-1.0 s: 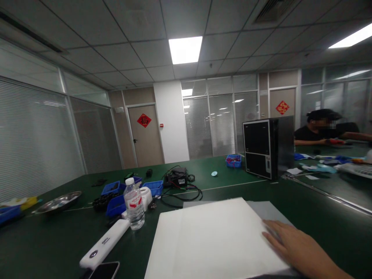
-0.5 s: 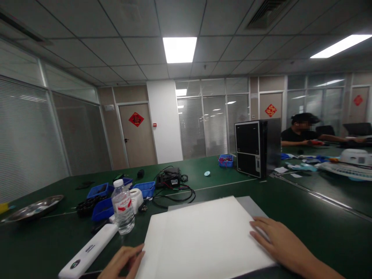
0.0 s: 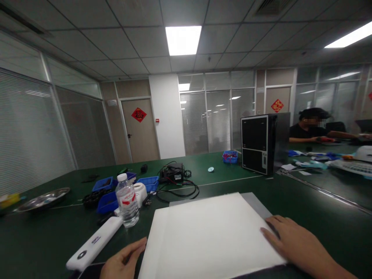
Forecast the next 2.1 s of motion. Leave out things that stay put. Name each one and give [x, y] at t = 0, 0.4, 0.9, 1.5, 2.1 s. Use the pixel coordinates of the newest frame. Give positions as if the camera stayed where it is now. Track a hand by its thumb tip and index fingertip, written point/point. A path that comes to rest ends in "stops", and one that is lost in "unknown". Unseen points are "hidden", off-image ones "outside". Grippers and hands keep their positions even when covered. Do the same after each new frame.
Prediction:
thin gray laptop: [259, 207] [254, 206] [251, 207] hidden hidden
right hand: [264, 228]/[266, 224] [259, 237]/[257, 221] [258, 244]/[253, 224] [256, 244]/[254, 224] [255, 245]/[251, 224]

